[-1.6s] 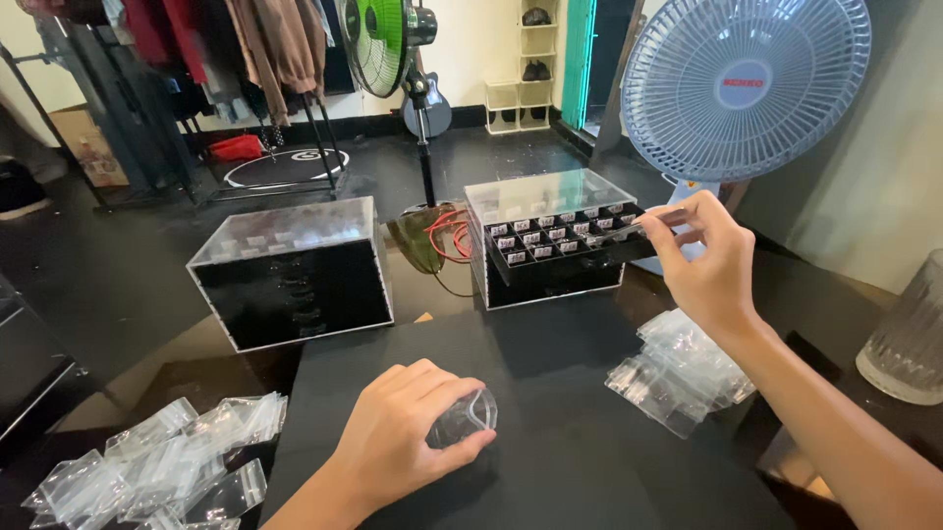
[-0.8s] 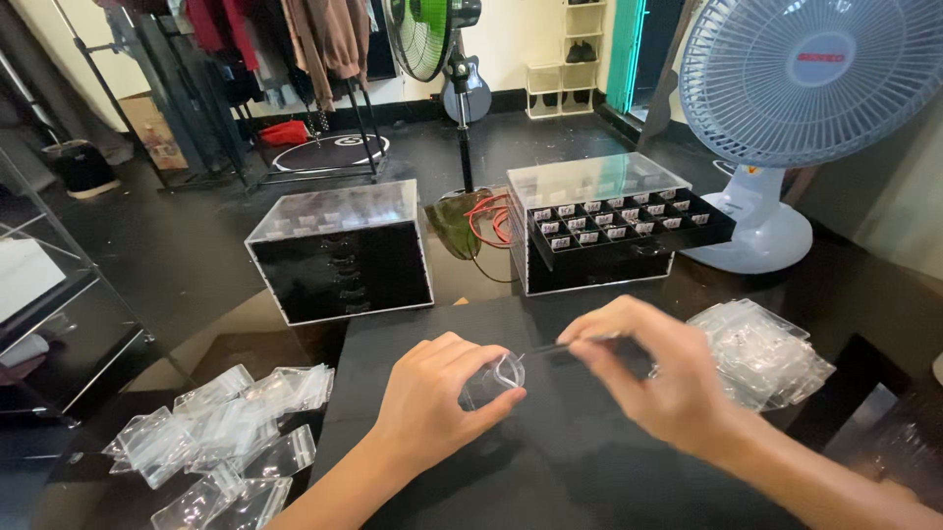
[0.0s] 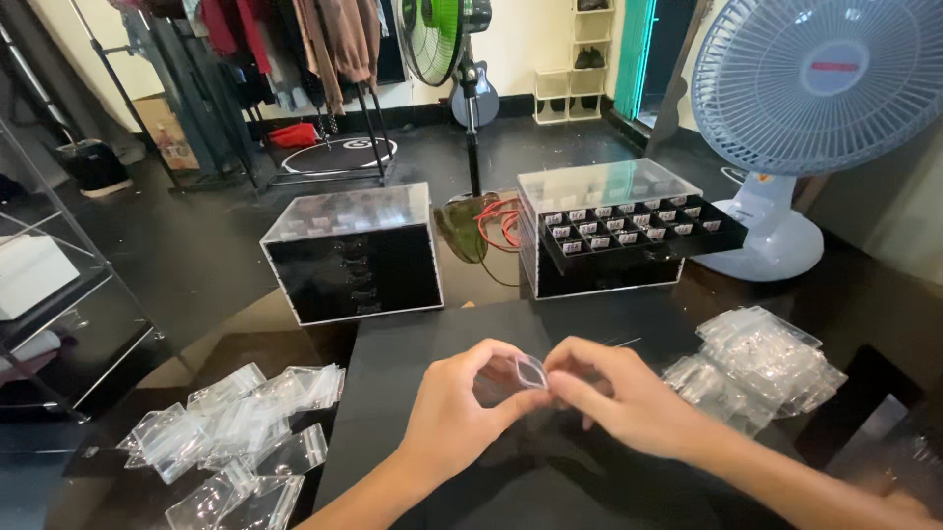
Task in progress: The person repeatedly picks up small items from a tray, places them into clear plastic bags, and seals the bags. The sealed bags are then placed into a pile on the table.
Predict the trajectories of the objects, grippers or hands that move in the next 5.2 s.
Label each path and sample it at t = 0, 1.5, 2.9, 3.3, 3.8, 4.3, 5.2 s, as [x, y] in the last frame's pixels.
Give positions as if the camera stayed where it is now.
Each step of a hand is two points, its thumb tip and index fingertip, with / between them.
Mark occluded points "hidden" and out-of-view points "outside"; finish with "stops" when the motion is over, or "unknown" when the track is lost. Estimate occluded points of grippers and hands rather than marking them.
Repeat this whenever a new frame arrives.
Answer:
small clear zip bag: [514, 378] [560, 416] hidden hidden hidden hidden hidden
small clear zip bag: hidden hidden [510, 370] [535, 406] [540, 413] [532, 447] [537, 422]
left hand: [547, 391]/[527, 373] [545, 393]/[545, 406] [487, 360]/[488, 361] [528, 398]/[524, 380] [538, 409]/[554, 403] [528, 402]/[529, 416] [566, 435]/[550, 392]
right hand: [556, 372]/[549, 386] [567, 382]/[574, 391] [575, 396]/[570, 393] [560, 387]/[565, 407] [561, 393]/[545, 392] [543, 424]/[547, 408] [549, 414]/[563, 415]

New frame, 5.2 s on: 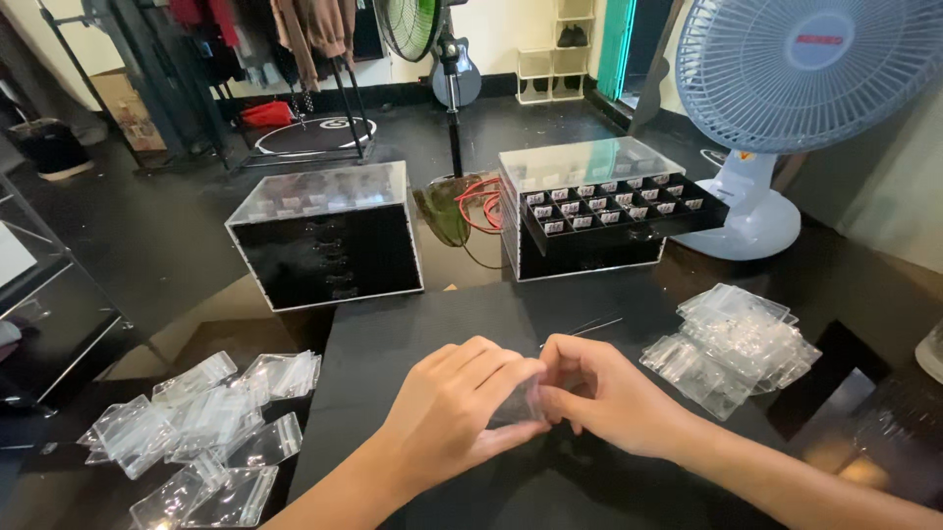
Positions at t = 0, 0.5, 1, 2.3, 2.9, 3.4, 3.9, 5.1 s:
metal tweezers: [585, 331] [568, 341] [669, 204] [699, 180] [604, 276] hidden hidden hidden
small clear zip bag: [520, 402] [498, 382] [489, 374] [485, 366] [482, 362] [489, 364] [522, 381] [526, 400]
left hand: [549, 414]/[533, 372] [528, 396]/[514, 353] [522, 383]/[509, 349] [519, 381]/[507, 344] [521, 380]/[503, 343] [534, 398]/[504, 354] [521, 378]/[516, 384] [517, 372]/[505, 393]
right hand: [532, 393]/[546, 395] [577, 340]/[567, 327] [674, 207]/[672, 200] [703, 176]/[717, 183] [595, 286]/[581, 281] [528, 372]/[529, 371] [540, 360]/[542, 367] [537, 361]/[538, 371]

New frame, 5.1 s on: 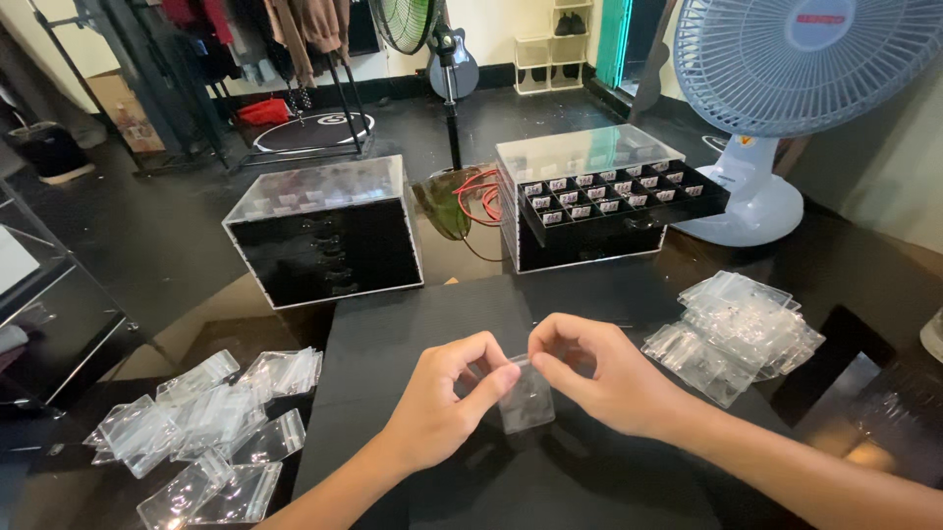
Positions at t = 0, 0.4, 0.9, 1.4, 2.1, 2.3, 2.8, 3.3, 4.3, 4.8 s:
metal tweezers: hidden [579, 327] [579, 327] [579, 327] [579, 327] [579, 327] [579, 327] [581, 327] [585, 328] [707, 154]
small clear zip bag: [525, 396] [685, 301] hidden hidden hidden hidden hidden hidden hidden hidden
small clear zip bag: hidden hidden [285, 375] [281, 377] [511, 375] [530, 366] [528, 383] [529, 391] [508, 372] [505, 371]
left hand: [515, 368]/[502, 389] [408, 328]/[397, 345] [269, 389]/[281, 361] [269, 377]/[254, 378] [517, 361]/[512, 341] [536, 357]/[543, 354] [523, 365]/[531, 377] [558, 414]/[539, 377] [534, 381]/[518, 347] [535, 382]/[518, 349]
right hand: [535, 357]/[536, 366] [687, 279]/[681, 289] [694, 282]/[684, 282] [612, 343]/[603, 346] [546, 364]/[545, 379] [555, 359]/[561, 378] [541, 373]/[549, 390] [546, 373]/[554, 377] [581, 329]/[577, 320] [696, 166]/[699, 167]

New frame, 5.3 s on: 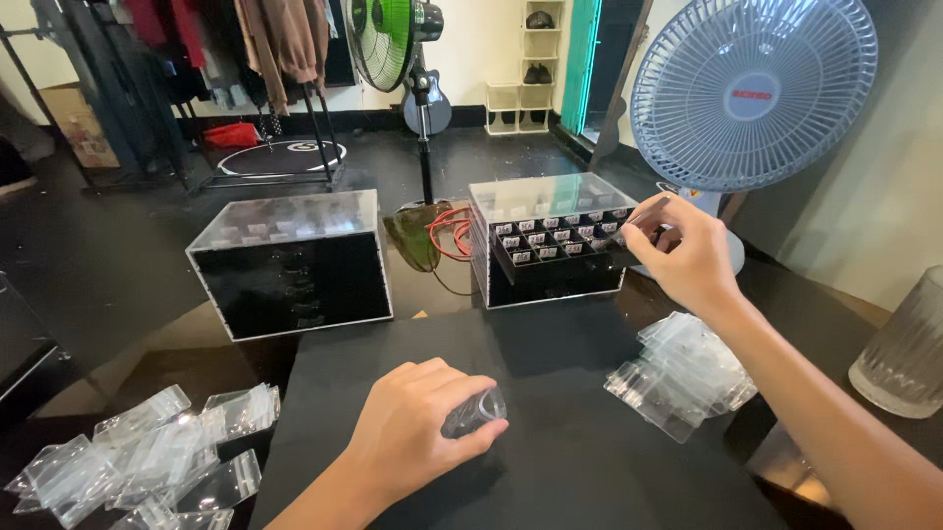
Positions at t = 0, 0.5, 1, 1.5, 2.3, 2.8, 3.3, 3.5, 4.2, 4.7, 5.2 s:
metal tweezers: [637, 221] [647, 211] [557, 300] [530, 380] [538, 376] stops
small clear zip bag: [474, 412] [470, 401] [466, 398] [459, 410] [498, 415] [507, 420] [494, 407] [506, 409] [680, 340] hidden hidden
left hand: [501, 421]/[488, 392] [496, 408]/[482, 381] [494, 406]/[483, 384] [487, 393]/[451, 397] [487, 390]/[478, 405] [498, 391]/[497, 406] [484, 380]/[483, 399] [489, 382]/[491, 400] [343, 350]/[333, 380] [233, 421]/[235, 405] [240, 406]/[240, 388]
right hand: [631, 224]/[632, 230] [646, 211]/[650, 214] [551, 305]/[549, 307] [513, 376]/[507, 374] [508, 382]/[511, 390] [502, 382]/[503, 392] [504, 373]/[509, 383] [509, 369]/[515, 382] [676, 319]/[679, 326] [622, 330]/[620, 330] [607, 337]/[604, 338]

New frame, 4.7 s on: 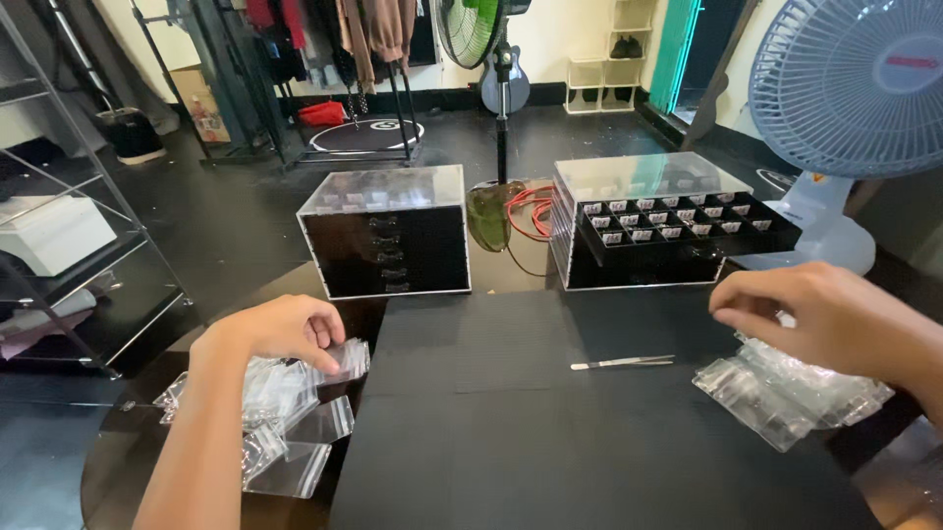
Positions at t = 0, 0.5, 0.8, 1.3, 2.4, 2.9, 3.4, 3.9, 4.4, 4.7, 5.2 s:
metal tweezers: [622, 362] [622, 362] [622, 362] [622, 362] [622, 362] hidden hidden hidden [615, 358] [700, 263] [771, 195]
small clear zip bag: [345, 359] [339, 353] [339, 358] [325, 317] [571, 400] [582, 395] [581, 394] [577, 394] [538, 355] [538, 352] [546, 368]
left hand: [335, 367]/[336, 353] [341, 355]/[341, 339] [340, 356]/[340, 344] [337, 310]/[342, 318] [561, 379]/[573, 401] [576, 380]/[588, 408] [609, 413]/[601, 368] [592, 393]/[602, 359] [553, 357]/[555, 326] [549, 359]/[553, 331] [564, 376]/[566, 347]
right hand: [725, 321]/[721, 321] [707, 327]/[703, 328] [706, 331]/[703, 332] [691, 338]/[689, 343] [582, 410]/[600, 419] [586, 406]/[591, 414] [589, 394]/[617, 407] [590, 385]/[608, 397] [624, 357]/[624, 359] [705, 258]/[704, 252] [759, 198]/[764, 202]

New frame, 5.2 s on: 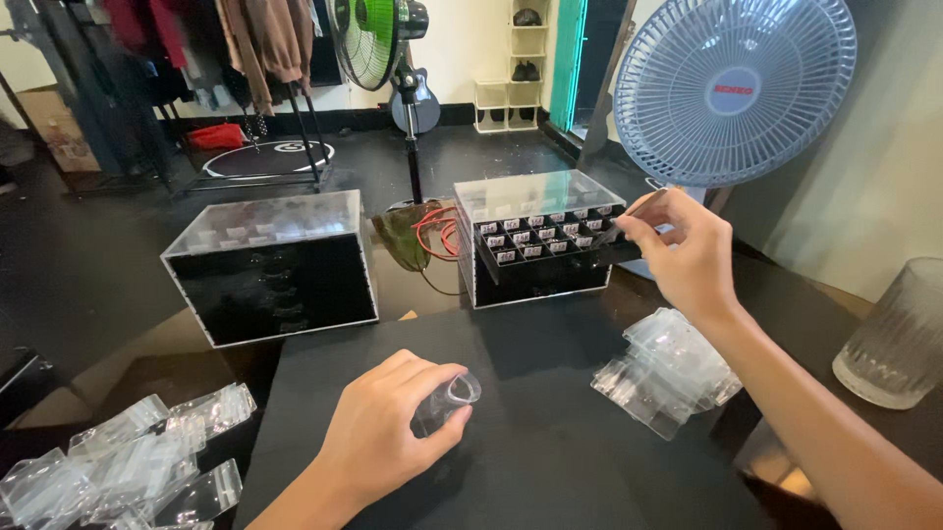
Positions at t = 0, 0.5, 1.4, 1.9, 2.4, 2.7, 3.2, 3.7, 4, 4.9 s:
metal tweezers: [634, 213] [637, 218] [530, 325] [513, 356] hidden hidden hidden hidden hidden [531, 365]
small clear zip bag: [446, 402] [449, 406] [455, 404] [446, 410] [456, 408] [471, 421] [486, 422] [489, 419] [481, 434] hidden
left hand: [464, 408]/[465, 377] [466, 411]/[467, 385] [477, 416]/[475, 389] [472, 405]/[431, 404] [482, 410]/[457, 408] [469, 400]/[454, 414] [471, 398]/[478, 406] [469, 401]/[474, 410] [469, 419]/[462, 432] [206, 409]/[216, 396]
right hand: [624, 217]/[628, 220] [619, 218]/[626, 225] [528, 319]/[530, 320] [526, 365]/[516, 357] [482, 386]/[485, 395] [487, 387]/[493, 398] [489, 392]/[493, 403] [489, 389]/[492, 397] [488, 408]/[490, 409] [637, 329]/[634, 322]

